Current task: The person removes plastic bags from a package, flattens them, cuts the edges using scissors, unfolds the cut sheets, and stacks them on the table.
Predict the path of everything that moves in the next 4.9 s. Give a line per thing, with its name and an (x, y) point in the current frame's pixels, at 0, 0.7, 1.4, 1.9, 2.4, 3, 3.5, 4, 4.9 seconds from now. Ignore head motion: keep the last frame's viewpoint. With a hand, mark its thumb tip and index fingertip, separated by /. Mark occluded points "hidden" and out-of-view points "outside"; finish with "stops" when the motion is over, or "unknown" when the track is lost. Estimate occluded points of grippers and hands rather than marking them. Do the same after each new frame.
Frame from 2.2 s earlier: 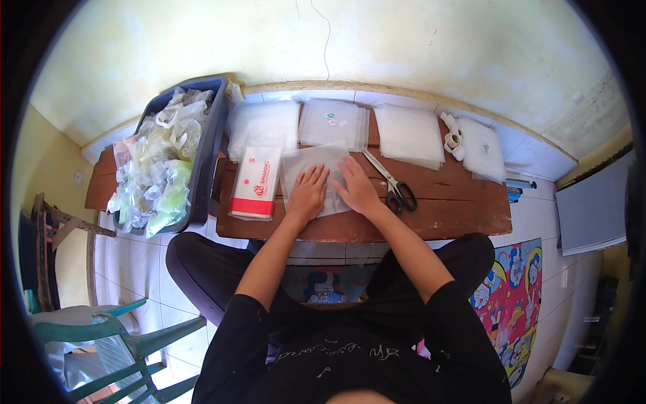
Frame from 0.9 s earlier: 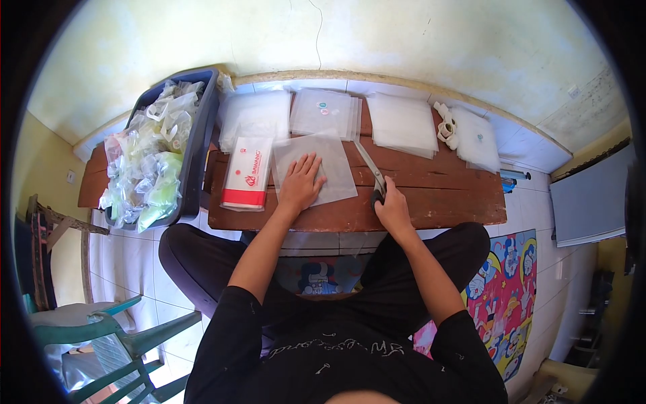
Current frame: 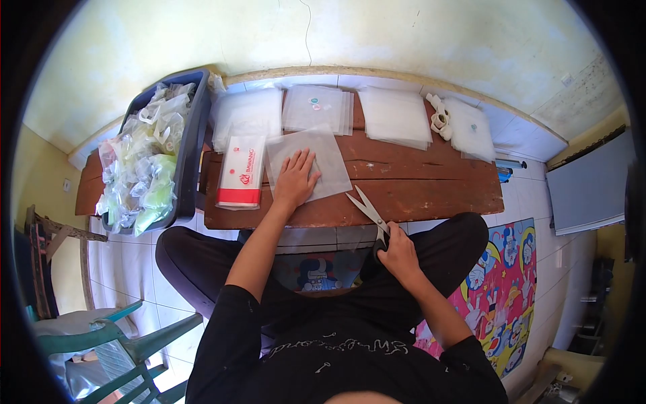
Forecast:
black-handled scissors: (381, 223) (374, 216) (364, 204) (365, 197) (369, 198) (364, 190) (373, 203) (369, 207) (365, 203)
right hand: (381, 249)/(391, 224) (373, 239)/(383, 216) (361, 226)/(373, 209) (363, 222)/(375, 206) (373, 219)/(380, 205) (373, 210)/(377, 198) (379, 223)/(385, 209) (372, 231)/(381, 217) (358, 227)/(376, 214)

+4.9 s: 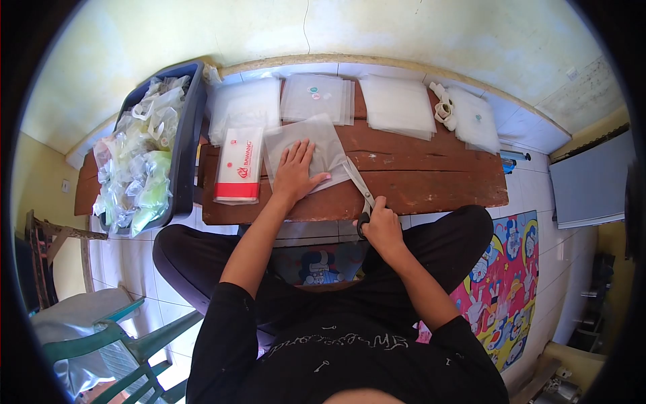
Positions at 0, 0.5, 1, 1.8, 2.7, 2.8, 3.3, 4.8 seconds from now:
black-handled scissors: (367, 196) (367, 190) (372, 197) (369, 193) (365, 188) (365, 189) (366, 190) (361, 175)
right hand: (360, 221)/(379, 207) (356, 215)/(378, 201) (363, 220)/(383, 209) (361, 217)/(380, 203) (353, 213)/(376, 200) (356, 214)/(377, 200) (355, 214)/(378, 200) (353, 200)/(374, 185)

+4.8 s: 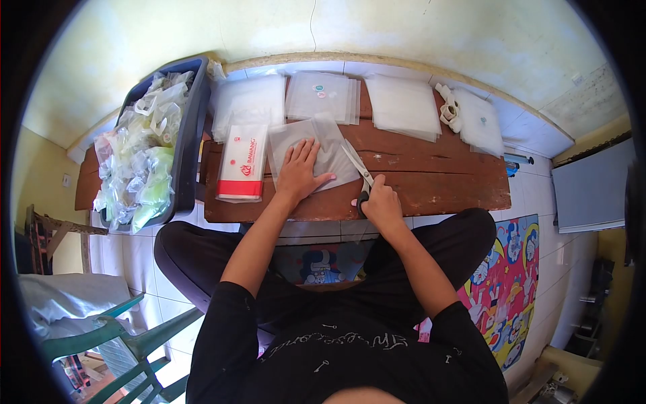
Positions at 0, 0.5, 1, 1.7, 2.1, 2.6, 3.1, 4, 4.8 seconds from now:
black-handled scissors: (365, 176) (364, 163) (363, 157) (360, 139) (359, 131) (361, 109) (379, 142) (365, 135) (380, 162)
clear plastic sheet: (312, 156) (312, 155) (312, 155) (312, 154) (311, 154) (311, 154) (312, 156) (312, 156) (320, 126)
right hand: (358, 201)/(379, 186) (354, 188)/(377, 174) (356, 180)/(376, 164) (369, 153)/(374, 144) (369, 146)/(374, 135) (357, 134)/(372, 116) (370, 162)/(389, 143) (366, 158)/(370, 146) (359, 130)/(358, 121)

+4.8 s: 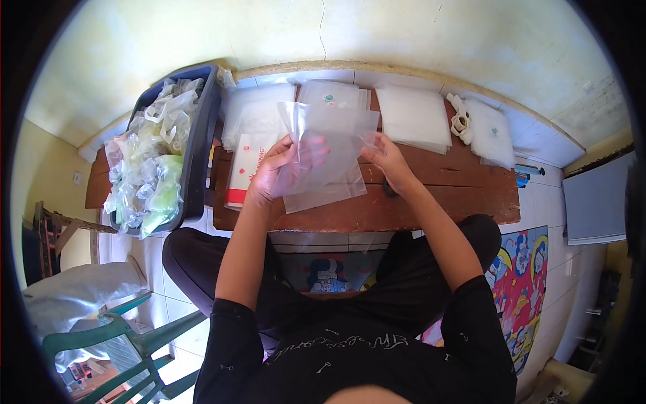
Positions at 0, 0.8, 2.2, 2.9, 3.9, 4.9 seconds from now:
clear plastic sheet: (327, 139) (342, 159) (266, 83) (261, 111) stops
clear plastic sheet: (323, 186) (323, 186) (323, 186) (323, 186) (323, 186) (319, 167)
left hand: (296, 147)/(311, 140) (302, 152)/(302, 145) (232, 95)/(236, 97) (231, 117)/(234, 98) (230, 121)/(232, 103) (320, 186)/(314, 175)
right hand: (367, 143)/(367, 134) (375, 151)/(373, 145) (277, 77)/(273, 60) (286, 112)/(280, 98) (287, 114)/(286, 104) (357, 173)/(364, 156)

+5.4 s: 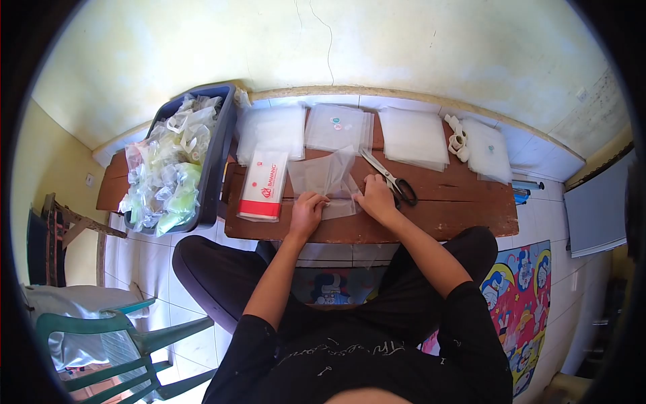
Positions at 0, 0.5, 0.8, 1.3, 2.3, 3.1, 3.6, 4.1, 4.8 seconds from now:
clear plastic sheet: (325, 184) (336, 183) (365, 202) (355, 156) (412, 139) stops
left hand: (326, 203)/(325, 201) (316, 175)/(307, 162) (338, 168)/(344, 157) (326, 124)/(323, 121) (389, 127)/(386, 125) (391, 139)/(389, 124) (392, 138)/(385, 126) (365, 156)/(359, 144) (275, 179)/(266, 166)
right hand: (356, 193)/(365, 187) (355, 174)/(357, 173) (371, 178)/(371, 182) (391, 147)/(388, 145) (437, 153)/(440, 142) (445, 148)/(443, 141) (436, 150)/(443, 142) (399, 151)/(401, 144) (289, 184)/(289, 176)

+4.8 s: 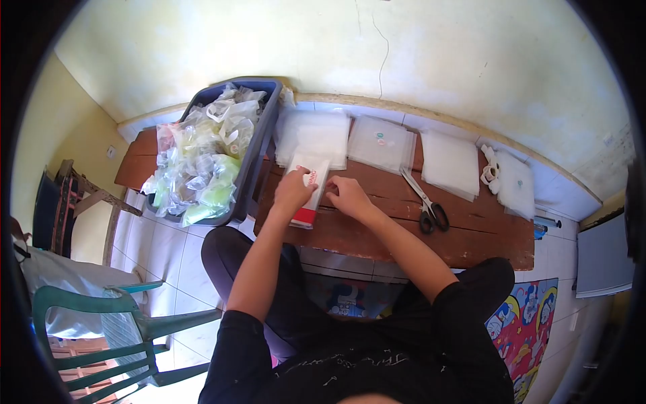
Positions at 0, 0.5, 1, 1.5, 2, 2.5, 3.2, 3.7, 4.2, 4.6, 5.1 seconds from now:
red and white package of plastic bags: (305, 192) (300, 189) (299, 190) (299, 190) (315, 205) (332, 219) stops
left hand: (316, 187)/(308, 172) (324, 191)/(316, 179) (326, 199)/(317, 182) (326, 200)/(316, 187) (318, 200)/(314, 190) (329, 220)/(335, 202) (333, 219)/(336, 201) (334, 217)/(334, 198) (336, 203)/(331, 184) stops
right hand: (329, 193)/(330, 185) (327, 156)/(329, 145) (321, 161)/(323, 154) (324, 173)/(329, 173) (323, 191)/(323, 194) (358, 173)/(359, 172) (342, 190)/(344, 185) (342, 186)/(344, 180) (345, 191)/(345, 189) (352, 189)/(351, 188) (358, 174)/(362, 174)

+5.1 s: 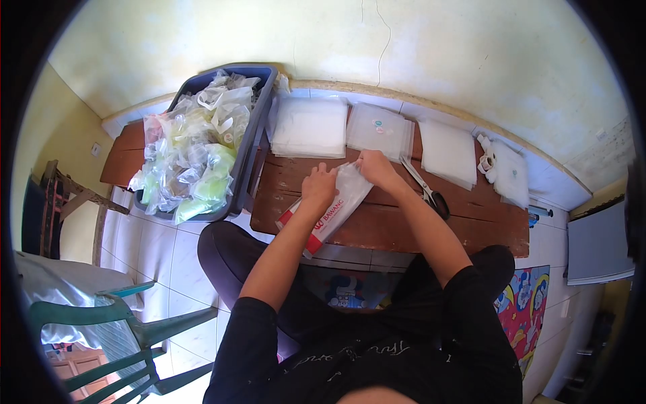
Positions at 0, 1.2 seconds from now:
right hand: (358, 162)/(362, 163) (369, 144)/(367, 150)

